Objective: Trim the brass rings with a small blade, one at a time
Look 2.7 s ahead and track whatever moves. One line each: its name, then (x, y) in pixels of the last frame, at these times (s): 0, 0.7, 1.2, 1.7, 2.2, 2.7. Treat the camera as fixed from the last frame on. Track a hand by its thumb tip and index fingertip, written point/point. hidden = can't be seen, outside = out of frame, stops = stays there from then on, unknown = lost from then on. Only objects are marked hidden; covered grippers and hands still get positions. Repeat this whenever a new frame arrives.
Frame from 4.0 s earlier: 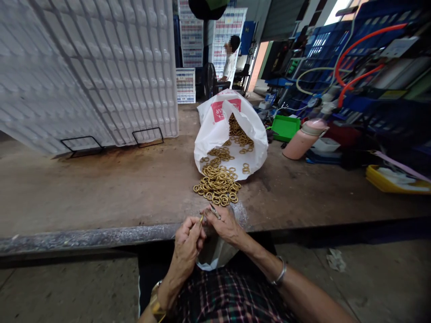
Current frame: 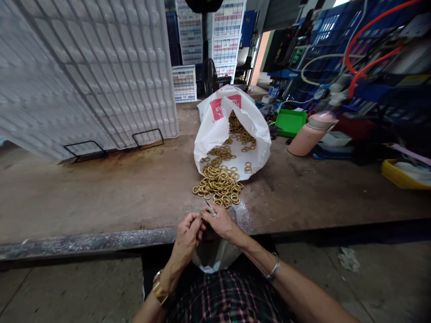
small blade with white handle: (211, 209) (211, 210) (207, 218) (203, 220) (205, 199) (200, 200)
small bunch of brass rings: (201, 219) (201, 219) (199, 221) (196, 225) (190, 243) (185, 240)
left hand: (203, 216)/(203, 222) (201, 218)/(202, 225) (198, 216)/(198, 222) (198, 217)/(198, 222) (192, 224)/(195, 230) (187, 224)/(188, 225)
right hand: (202, 212)/(204, 218) (203, 211)/(206, 219) (208, 219)/(205, 223) (211, 223)/(206, 220) (213, 203)/(210, 200) (209, 197)/(207, 196)

